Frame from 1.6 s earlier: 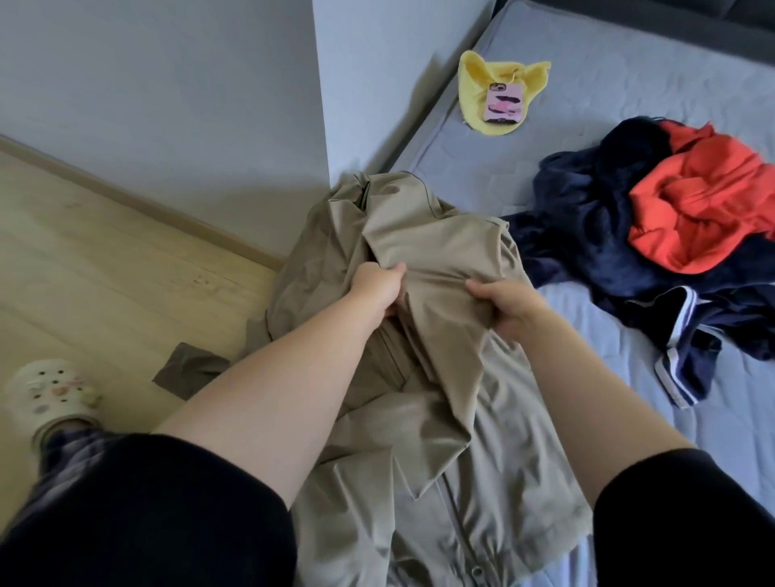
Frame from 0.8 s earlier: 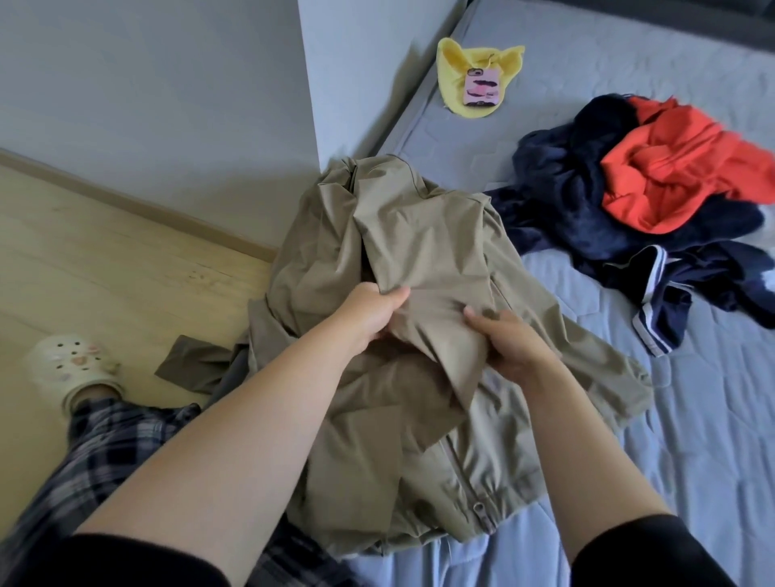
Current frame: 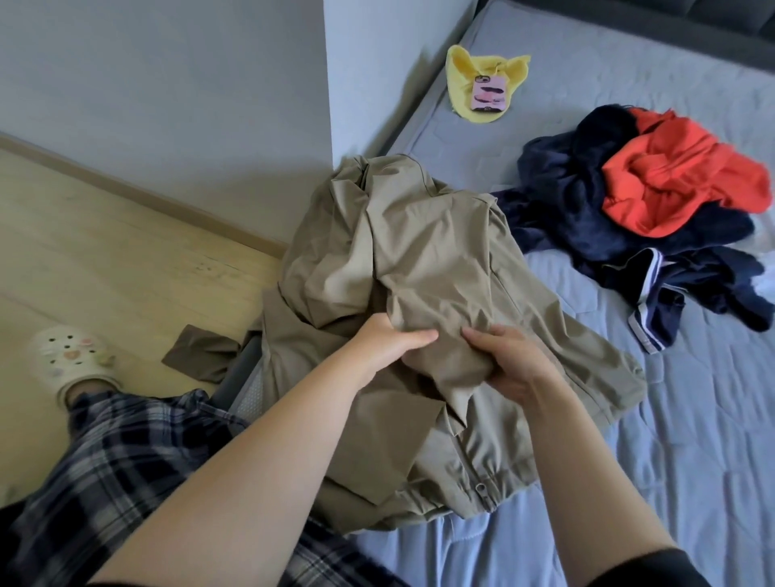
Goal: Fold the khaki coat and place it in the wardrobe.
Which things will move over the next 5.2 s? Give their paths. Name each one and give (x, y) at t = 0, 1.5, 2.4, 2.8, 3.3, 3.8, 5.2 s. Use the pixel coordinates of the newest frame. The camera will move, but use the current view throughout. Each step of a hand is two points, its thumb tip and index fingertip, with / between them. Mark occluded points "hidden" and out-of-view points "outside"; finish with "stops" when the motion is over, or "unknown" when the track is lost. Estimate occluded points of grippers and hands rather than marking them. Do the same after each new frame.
left hand: (436, 326)/(427, 325) (428, 352)/(438, 370) (343, 411)/(395, 401) (381, 393)/(417, 372) (409, 329)/(404, 336) (424, 364)/(410, 385) (283, 339)/(298, 334)
right hand: (458, 329)/(448, 330) (498, 304)/(504, 324) (438, 435)/(418, 413) (447, 378)/(418, 391) (454, 363)/(456, 381) (445, 355)/(436, 366) (326, 293)/(347, 244)

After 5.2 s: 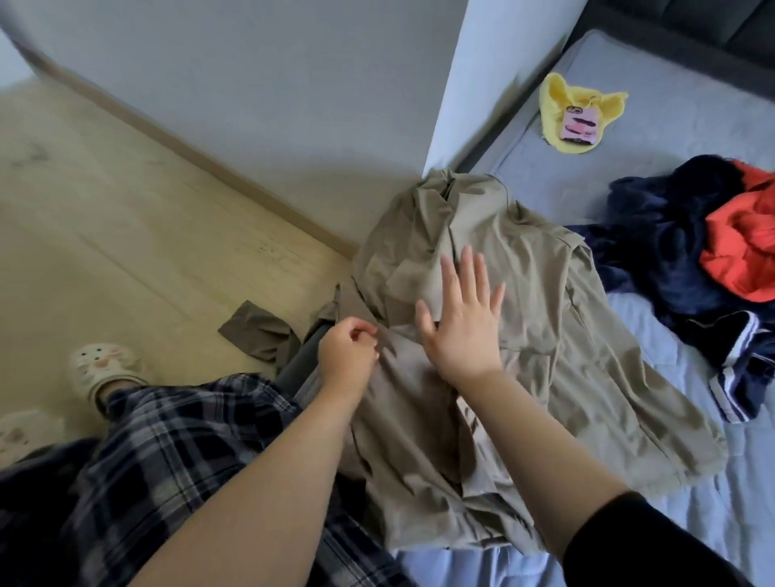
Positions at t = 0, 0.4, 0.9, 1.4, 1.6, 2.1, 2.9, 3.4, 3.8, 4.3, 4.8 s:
khaki coat: (496, 369) (468, 342) (469, 339) (458, 336) (459, 334) (487, 365) (488, 359) (498, 365) stops
left hand: (360, 335)/(376, 333) (299, 335)/(298, 348) (284, 329)/(296, 322) (196, 250)/(195, 244) (196, 225)/(209, 209) (437, 393)/(472, 379) (533, 439)/(559, 405) (542, 456)/(584, 432) (551, 409)/(565, 393) (553, 428)/(587, 385) (532, 439)/(583, 412)
right hand: (420, 299)/(446, 255) (391, 303)/(402, 286) (391, 302)/(401, 287) (392, 302)/(402, 289) (390, 302)/(400, 290) (604, 266)/(562, 261) (616, 410)/(615, 393) (617, 400)/(617, 400) (683, 448)/(684, 452) (681, 464)/(699, 465) (706, 461)/(730, 483)

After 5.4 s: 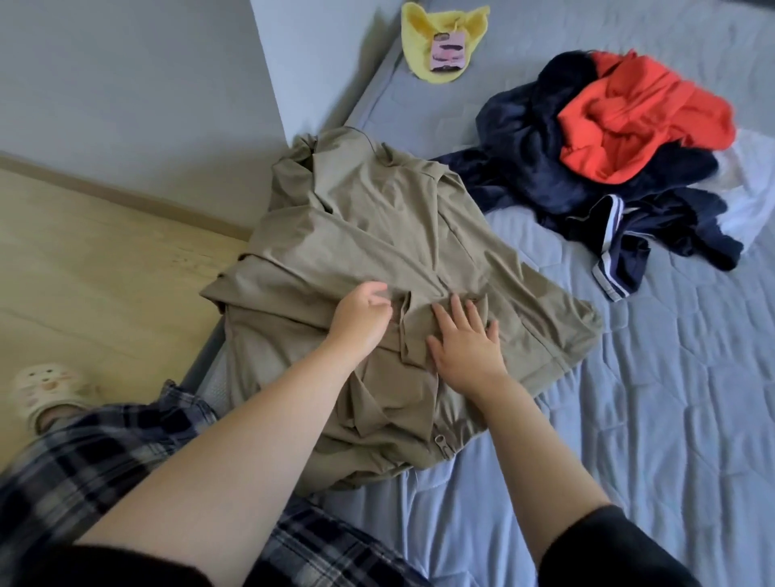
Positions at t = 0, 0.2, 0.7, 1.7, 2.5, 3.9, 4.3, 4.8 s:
khaki coat: (381, 309) (384, 309) (368, 312) (360, 278) (356, 274) (396, 330) (389, 334) (385, 330)
left hand: (383, 304)/(386, 285) (358, 312)/(378, 297) (267, 235)/(274, 227) (290, 219)/(287, 206) (271, 192)/(259, 194) (366, 347)/(370, 335) (291, 324)/(271, 297) (231, 270)/(225, 273)
right hand: (430, 330)/(437, 298) (430, 324)/(440, 298) (362, 183)/(358, 156) (374, 189)/(382, 156) (368, 202)/(381, 163) (464, 280)/(445, 268) (401, 271)/(424, 285) (439, 175)/(447, 191)

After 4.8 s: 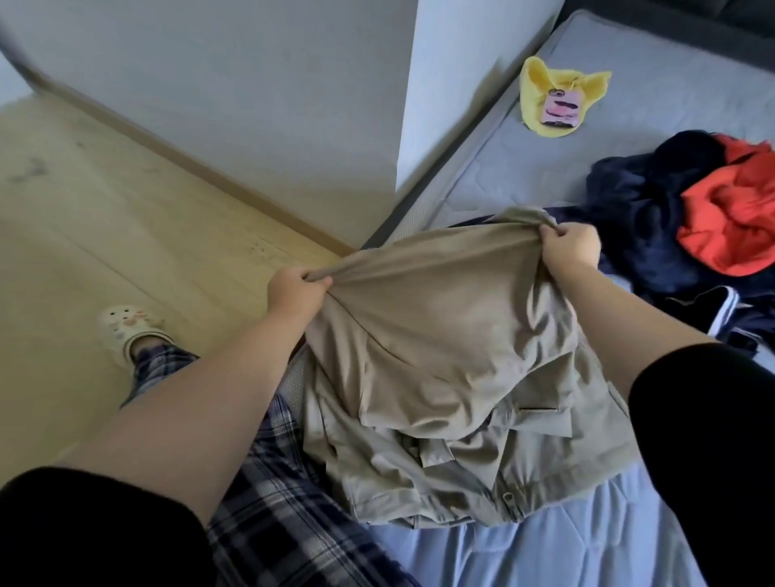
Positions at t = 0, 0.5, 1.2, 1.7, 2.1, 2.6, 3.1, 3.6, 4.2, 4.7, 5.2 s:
khaki coat: (458, 369) (455, 370) (447, 320) (461, 316) (451, 350) (456, 345) (456, 345) (455, 344) (463, 334) (417, 349) (444, 349)
left hand: (327, 277)/(319, 278) (400, 297)/(378, 240) (366, 231)/(360, 224) (382, 334)/(390, 329) (425, 290)/(415, 274) (429, 321)/(423, 279) (320, 318)/(299, 297) (335, 282)/(317, 292) (353, 292)/(353, 280) (378, 282)/(365, 259) (442, 286)/(452, 294)
right hand: (545, 229)/(547, 245) (458, 275)/(425, 235) (504, 203)/(493, 208) (537, 311)/(526, 289) (529, 325)/(526, 332) (563, 288)/(585, 282) (429, 309)/(442, 276) (431, 308)/(444, 276) (492, 290)/(475, 278) (401, 296)/(367, 316) (471, 300)/(471, 291)

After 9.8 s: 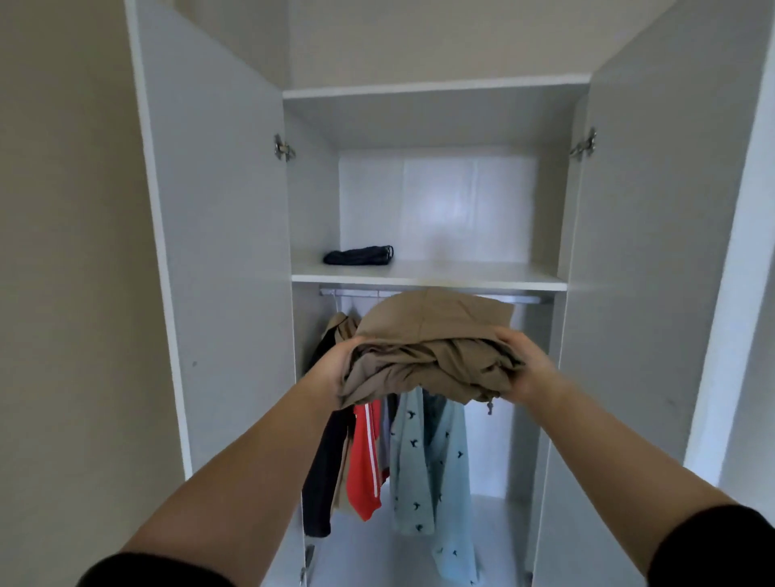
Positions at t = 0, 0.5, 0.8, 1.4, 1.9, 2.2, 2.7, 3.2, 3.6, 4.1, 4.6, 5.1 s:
khaki coat: (430, 345) (390, 284) (361, 247) (348, 264) (345, 264) (343, 256) (355, 258) (355, 258) (355, 258) hidden hidden hidden
left hand: (376, 342)/(390, 352) (357, 281)/(360, 287) (336, 240)/(338, 247) (345, 261)/(339, 255) (346, 258)/(346, 254) (353, 259)/(350, 251) (410, 285)/(411, 263) (498, 304)/(496, 263) (592, 420)/(590, 353) outside unknown
right hand: (479, 333)/(459, 337) (426, 280)/(421, 287) (394, 246)/(392, 249) (362, 234)/(366, 217) (356, 262)/(364, 260) (368, 260)/(373, 267) (433, 278)/(438, 272) (535, 295)/(543, 269) (668, 420)/(678, 370) outside unknown

